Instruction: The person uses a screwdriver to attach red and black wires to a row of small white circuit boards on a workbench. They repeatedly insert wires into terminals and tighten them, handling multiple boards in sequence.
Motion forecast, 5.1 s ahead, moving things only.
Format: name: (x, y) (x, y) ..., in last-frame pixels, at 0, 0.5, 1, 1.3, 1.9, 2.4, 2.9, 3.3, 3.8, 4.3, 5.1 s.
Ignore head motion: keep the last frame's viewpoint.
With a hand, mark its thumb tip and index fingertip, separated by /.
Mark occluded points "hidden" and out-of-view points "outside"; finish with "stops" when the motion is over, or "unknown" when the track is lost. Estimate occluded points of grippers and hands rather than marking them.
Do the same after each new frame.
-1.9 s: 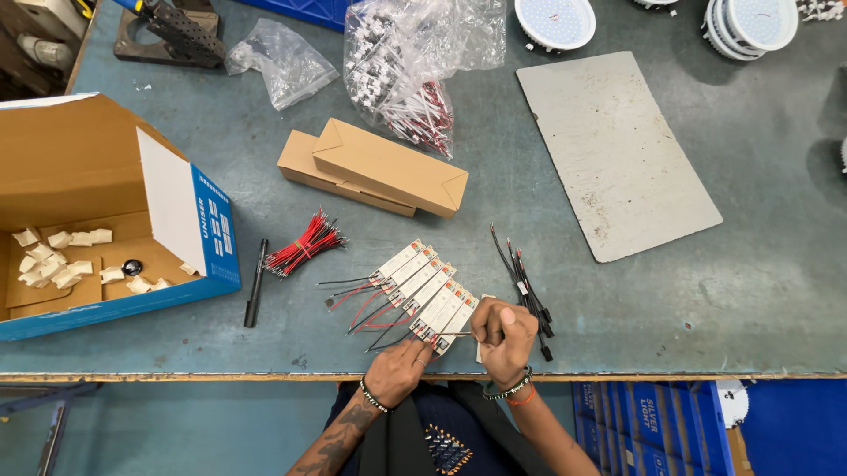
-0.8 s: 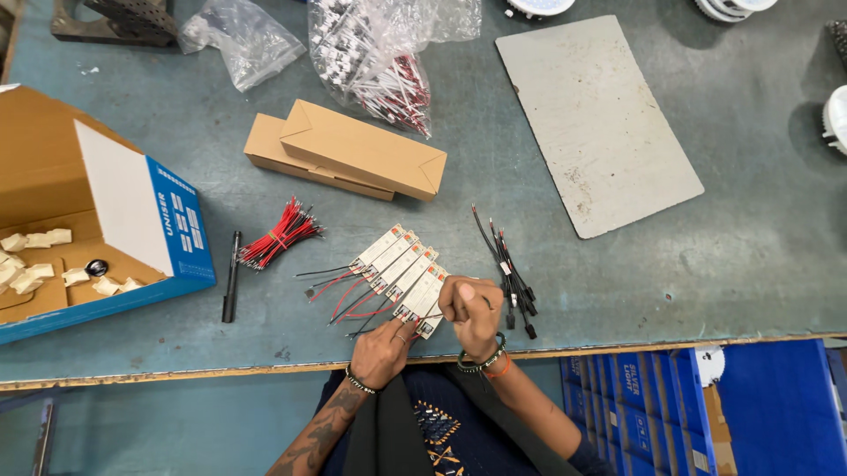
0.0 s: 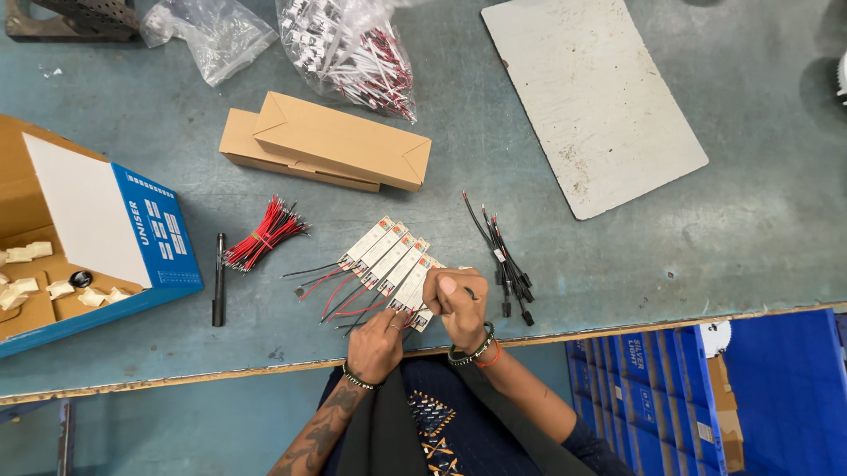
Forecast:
green-handled screwdriver: (431, 304) (440, 306) (440, 312) (444, 301) (501, 305) (500, 310) (495, 314) (480, 317) (474, 317) stops
short red wire: hidden hidden hidden hidden (354, 312) (418, 324) (426, 329) (425, 323) (426, 318) stops
left hand: (397, 329)/(404, 313) (399, 328)/(405, 315) (404, 324)/(405, 319) (380, 328)/(379, 321) (370, 311)/(367, 309) (409, 328)/(411, 323) (425, 332)/(425, 327) (421, 333)/(421, 328) (422, 328)/(421, 327) (424, 330)/(423, 328) (421, 337)/(425, 327)
right hand: (446, 282)/(451, 311) (449, 285)/(442, 312) (436, 295)/(432, 321) (452, 282)/(445, 310) (501, 262)/(500, 295) (522, 272)/(518, 308) (528, 287)/(516, 318) (507, 290)/(500, 321) (499, 294)/(492, 324) (486, 294)/(483, 324) (495, 306)/(495, 332)

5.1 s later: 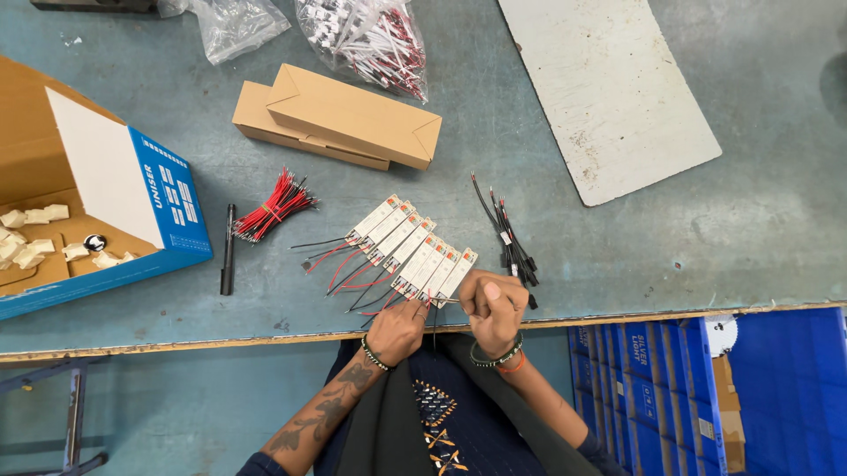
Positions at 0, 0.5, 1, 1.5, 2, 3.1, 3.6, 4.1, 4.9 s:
green-handled screwdriver: (466, 301) (471, 298) (477, 295) (483, 292) (492, 316) (494, 316) (501, 314) (483, 311) (470, 316)
short red wire: (426, 299) (421, 304) (416, 310) (411, 316) (435, 320) (427, 329) hidden hidden hidden
left hand: (418, 320)/(422, 310) (424, 322)/(432, 308) (427, 295)/(435, 284) (391, 319)/(400, 307) (424, 331)/(438, 325) (428, 324)/(431, 322) (417, 328)/(427, 316) (418, 328)/(426, 314) (427, 333)/(434, 318)
right hand: (491, 287)/(490, 314) (482, 277)/(482, 306) (473, 277)/(466, 302) (489, 266)/(486, 296) (464, 307)/(457, 289) (482, 295)/(482, 298) (524, 298)/(500, 320) (505, 290)/(487, 315) (471, 295)/(466, 319)

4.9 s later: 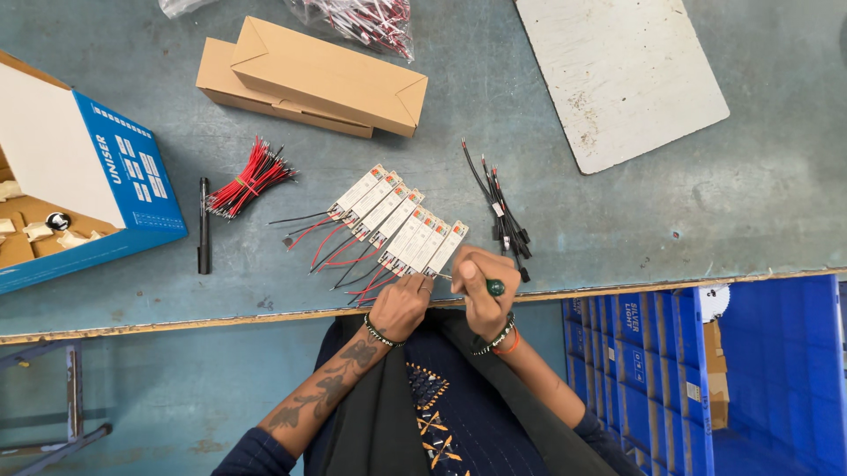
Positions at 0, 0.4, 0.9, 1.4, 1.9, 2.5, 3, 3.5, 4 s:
green-handled screwdriver: (466, 282) (474, 283) (549, 260) (529, 240) stops
row of white circuit boards: (390, 217) (390, 217) (390, 217) (390, 217) (389, 226) (372, 234) (373, 245) stops
single white circuit board: (446, 249) (446, 249) (446, 249) (446, 249) (436, 241) (425, 233) (426, 248) stops
short red wire: hidden hidden (409, 306) (409, 306) (386, 293) (384, 296) (389, 312) stops
left hand: (421, 297)/(428, 282) (420, 294)/(425, 284) (326, 240)/(320, 223) (337, 224)/(321, 198) (349, 228)/(338, 211) (334, 263)/(320, 202) (334, 269)/(330, 198) stops
right hand: (467, 261)/(462, 286) (484, 267)/(472, 289) (497, 216)/(528, 201) (495, 223)/(510, 214) (411, 253)/(446, 229) (393, 245)/(437, 218) (389, 252)/(431, 225) (397, 247)/(431, 226) (402, 247)/(432, 229)

